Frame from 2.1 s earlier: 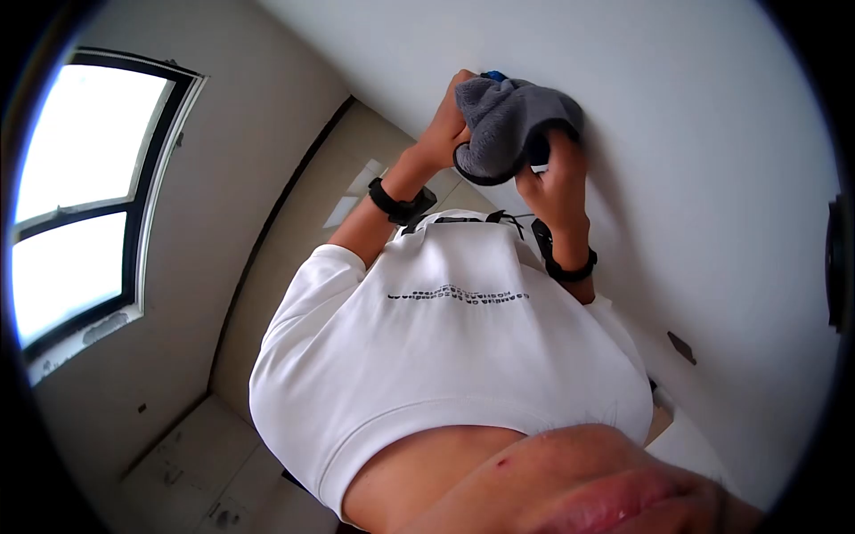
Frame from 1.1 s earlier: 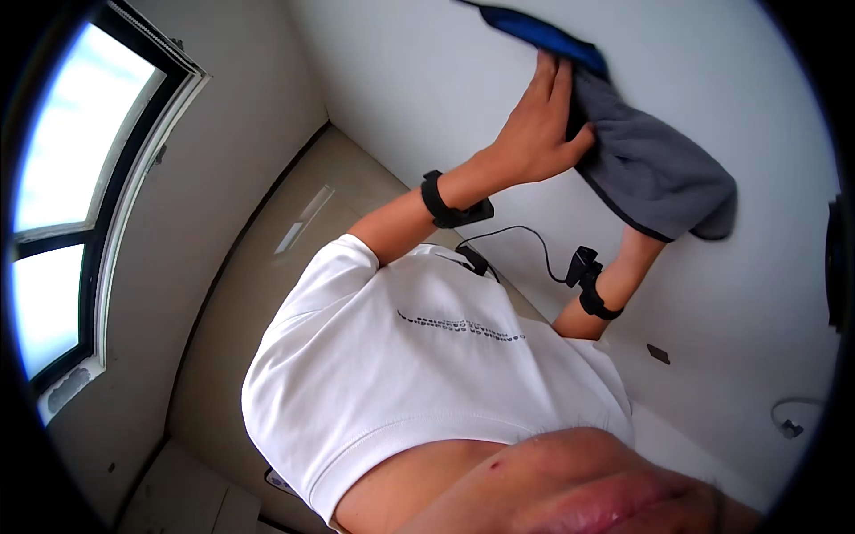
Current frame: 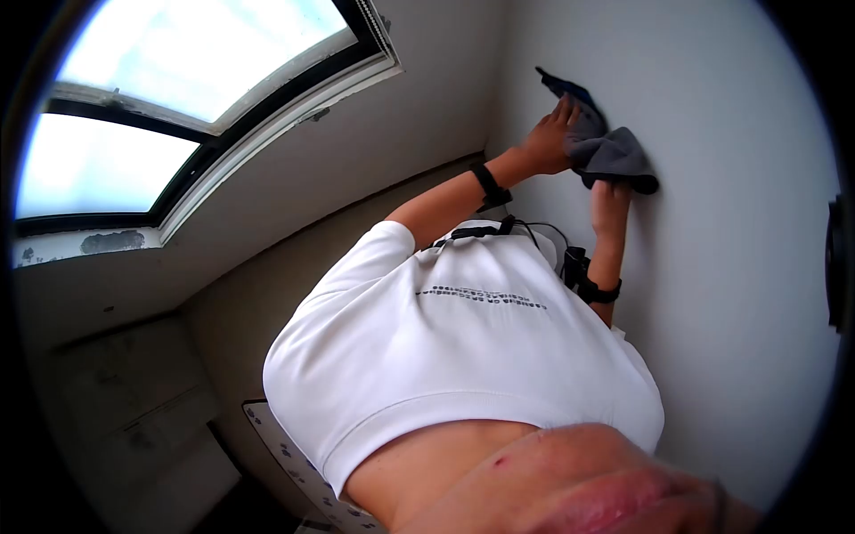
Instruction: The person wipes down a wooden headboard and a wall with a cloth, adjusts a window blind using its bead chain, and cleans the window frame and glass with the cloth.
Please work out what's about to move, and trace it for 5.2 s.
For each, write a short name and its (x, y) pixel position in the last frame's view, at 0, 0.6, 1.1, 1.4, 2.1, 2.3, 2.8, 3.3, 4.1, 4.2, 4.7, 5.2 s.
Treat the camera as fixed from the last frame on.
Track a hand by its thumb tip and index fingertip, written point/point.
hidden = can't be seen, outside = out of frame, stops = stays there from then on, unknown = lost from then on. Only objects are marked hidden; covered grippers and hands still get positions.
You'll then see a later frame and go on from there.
grey and blue cloth: (604, 144) (548, 130) (541, 121) (557, 116) (393, 136) (410, 172) (431, 158) (437, 199) (374, 188) (348, 209) (456, 190) (430, 118)
white bead chain: (375, 27) (375, 27) (375, 27) outside hidden hidden outside (458, 34) (418, 67) (415, 82) (413, 52) (376, 135)
left hand: (569, 156)/(581, 132) (456, 107)/(457, 94) (446, 15)/outside (484, 112)/(488, 101) (413, 183)/(414, 169) (396, 200)/(399, 184) (393, 145)/(403, 119) (374, 113)/(395, 97) (305, 143)/(312, 125) (241, 142)/(253, 106) (294, 171)/(356, 192) (433, 164)/(445, 157)
right hand: (595, 159)/(591, 149) (559, 104)/(561, 82) (530, 96)/(534, 68) (560, 66)/(532, 36) (373, 51)/(386, 25) (402, 110)/(404, 85) (442, 131)/(434, 119) (430, 185)/(423, 171) (359, 199)/(352, 190) (365, 212)/(350, 205) (468, 151)/(453, 140) (479, 49)/(488, 37)

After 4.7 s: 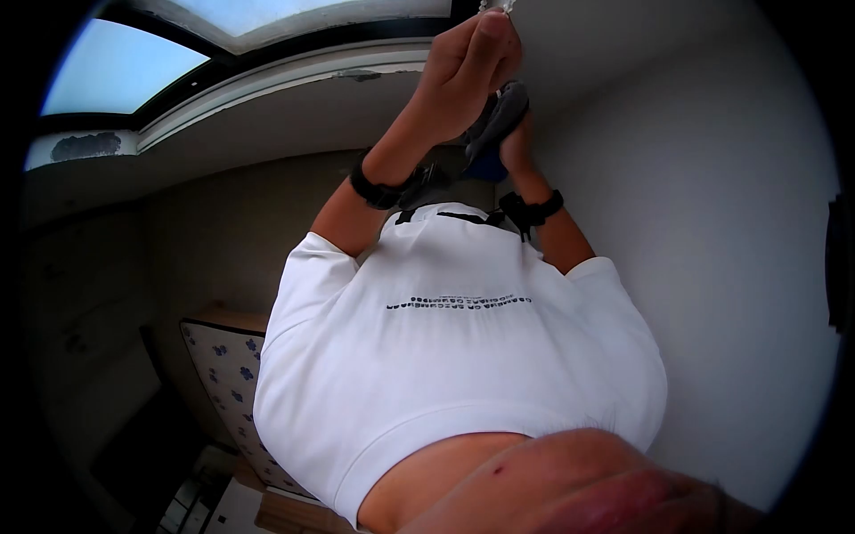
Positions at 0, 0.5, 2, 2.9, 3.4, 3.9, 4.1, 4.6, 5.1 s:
grey and blue cloth: (497, 123) (532, 48) (569, 91) (540, 51) (503, 71) (503, 73) (516, 65) (509, 98) (530, 138)
white bead chain: (500, 8) (446, 59) (514, 36) outside hidden hidden hidden hidden outside
left hand: (483, 30)/(500, 65) (494, 91)/(500, 91) (484, 71)/(487, 98) (484, 97)/(500, 77) (460, 3)/outside outside (509, 1)/outside outside (535, 45)/(548, 35)
right hand: (515, 93)/(502, 83) (581, 19)/(582, 14) (637, 91)/(620, 67) outside (518, 21)/outside (542, 27)/(527, 13) (556, 33)/(543, 21) (560, 26)/(547, 10) (561, 68)/(557, 53)

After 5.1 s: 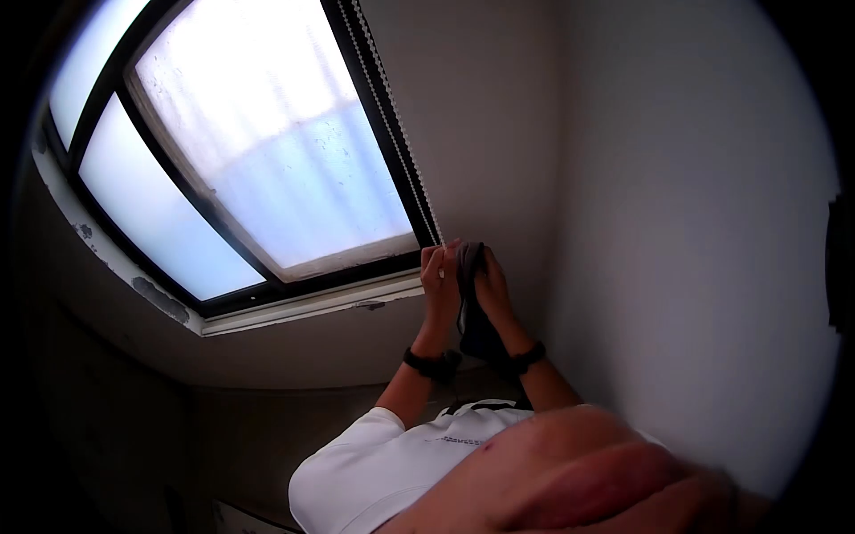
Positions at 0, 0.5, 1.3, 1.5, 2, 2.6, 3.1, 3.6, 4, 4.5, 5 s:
grey and blue cloth: (473, 307) (456, 327) (475, 284) (473, 285) (492, 284) (525, 219) (516, 219) (410, 270) (419, 284) (446, 338) (426, 284)
white bead chain: (412, 174) (427, 229) (454, 268) (456, 267) (435, 283) (403, 261) (403, 261) (403, 261) (403, 261) (445, 223) (426, 281)
left hand: (446, 243)/(454, 233) (437, 254)/(439, 238) (456, 276)/(461, 272) (466, 281)/(468, 268) (200, 299)/(194, 203) (267, 375)/(277, 348) (200, 362)/(183, 346) (93, 441)/(78, 441) (374, 199)/(373, 187) (443, 259)/(449, 259) (414, 360)/(440, 362)
right hand: (474, 250)/(471, 241) (453, 275)/(443, 271) (479, 254)/(473, 251) (466, 260)/(469, 257) (516, 239)/(532, 220) (625, 265)/(602, 153) (633, 336)/(545, 82) (397, 200)/(422, 170) (398, 201)/(429, 172) (443, 267)/(449, 263) (407, 221)/(410, 213)

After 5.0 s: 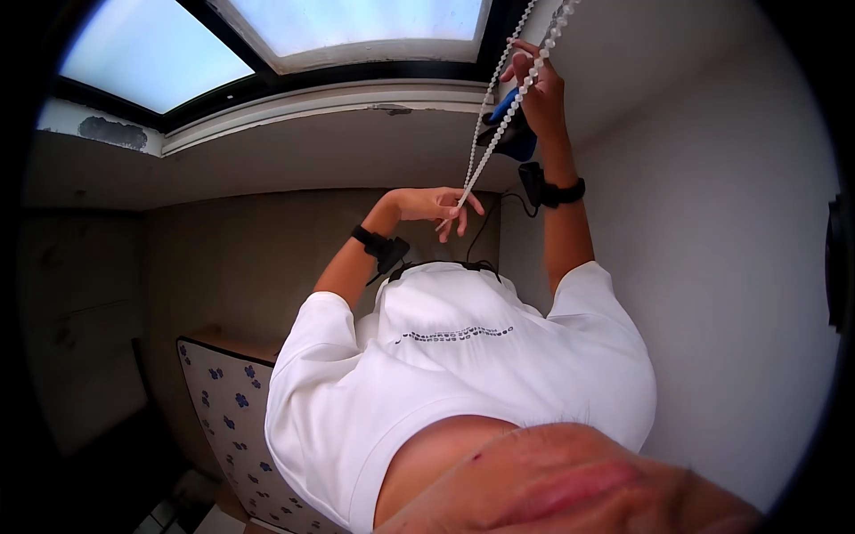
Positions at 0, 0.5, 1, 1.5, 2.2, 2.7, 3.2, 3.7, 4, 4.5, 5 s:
grey and blue cloth: (508, 127) (482, 93) (476, 115) (464, 168) (520, 117) (509, 134) (493, 180) (493, 178) (517, 171) (525, 178) (499, 190)
white bead chain: (501, 120) (499, 121) (462, 103) (506, 127) (542, 132) (541, 127) (512, 118) (508, 41) (517, 22) (513, 28) (513, 20)
left hand: (462, 210)/(479, 212) (465, 183)/(454, 213) (417, 95)/(426, 79) (523, 67)/(528, 70) (496, 119)/(495, 119) (479, 143)/(480, 133) (535, 86)/(542, 71) (510, 72)/(508, 76) (513, 90)/(510, 92) (484, 92)/(498, 95) (519, 101)/(530, 89)
right hand: (515, 46)/(512, 36) outside/(485, 9) (507, 78)/(490, 101) (482, 135)/(475, 151) (507, 90)/(533, 68) (513, 99)/(518, 106) (488, 145)/(492, 152) (491, 144)/(496, 156) (515, 123)/(516, 135) (512, 129)/(516, 136) (491, 140)/(499, 149)

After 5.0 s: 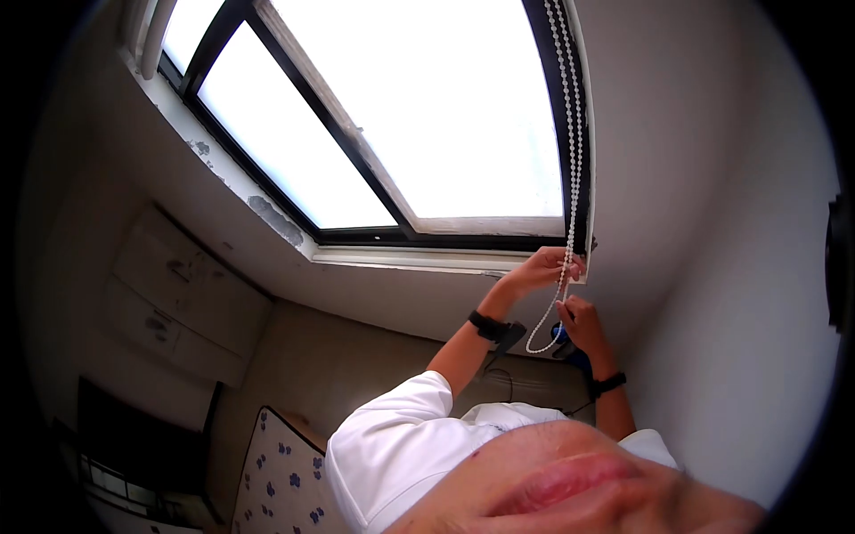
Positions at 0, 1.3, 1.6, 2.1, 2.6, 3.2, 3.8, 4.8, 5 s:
grey and blue cloth: (565, 344) (588, 279) (591, 277) (585, 299) (558, 333) (579, 285) (563, 301) (559, 363) (570, 328)
white bead chain: (572, 200) (580, 158) (597, 174) (590, 180) (581, 186) (589, 188) (583, 188) (572, 286) (580, 279)
striped roller blind: (150, 33) (147, 56) (146, 54) (146, 64) (153, 68) (161, 77) (170, 91) hidden hidden
left hand: (574, 268)/(586, 257) (565, 281)/(556, 300) (576, 307)/(560, 319) (569, 301)/(573, 291) (577, 247)/(584, 253) (567, 297)/(571, 302) (557, 325)/(559, 332) (574, 267)/(580, 267) (572, 286)/(576, 282)
right hand: (559, 303)/(568, 311) (595, 223)/(602, 239) (589, 217)/(596, 227) (590, 243)/(597, 253) (560, 292)/(566, 300) (584, 240)/(586, 233) (553, 250)/(552, 246) (555, 325)/(558, 319) (571, 282)/(581, 268)

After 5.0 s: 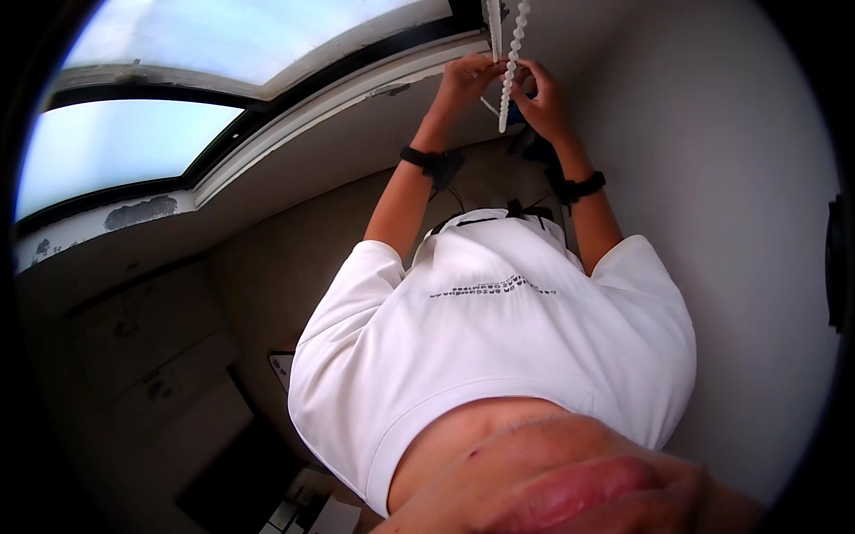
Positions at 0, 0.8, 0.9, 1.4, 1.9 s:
grey and blue cloth: (525, 131) (507, 131) (507, 139) (506, 164) (518, 136)
white bead chain: (510, 67) (493, 0) outside (498, 0) (458, 13)
left hand: (502, 77)/(504, 71) (484, 93)/(459, 49) (478, 70)/(451, 37) (499, 25)/(504, 19) (495, 88)/(437, 39)
right hand: (504, 74)/(508, 54) (493, 76)/(497, 81) (489, 89)/(496, 95) (489, 104)/(496, 108) (509, 75)/(518, 71)

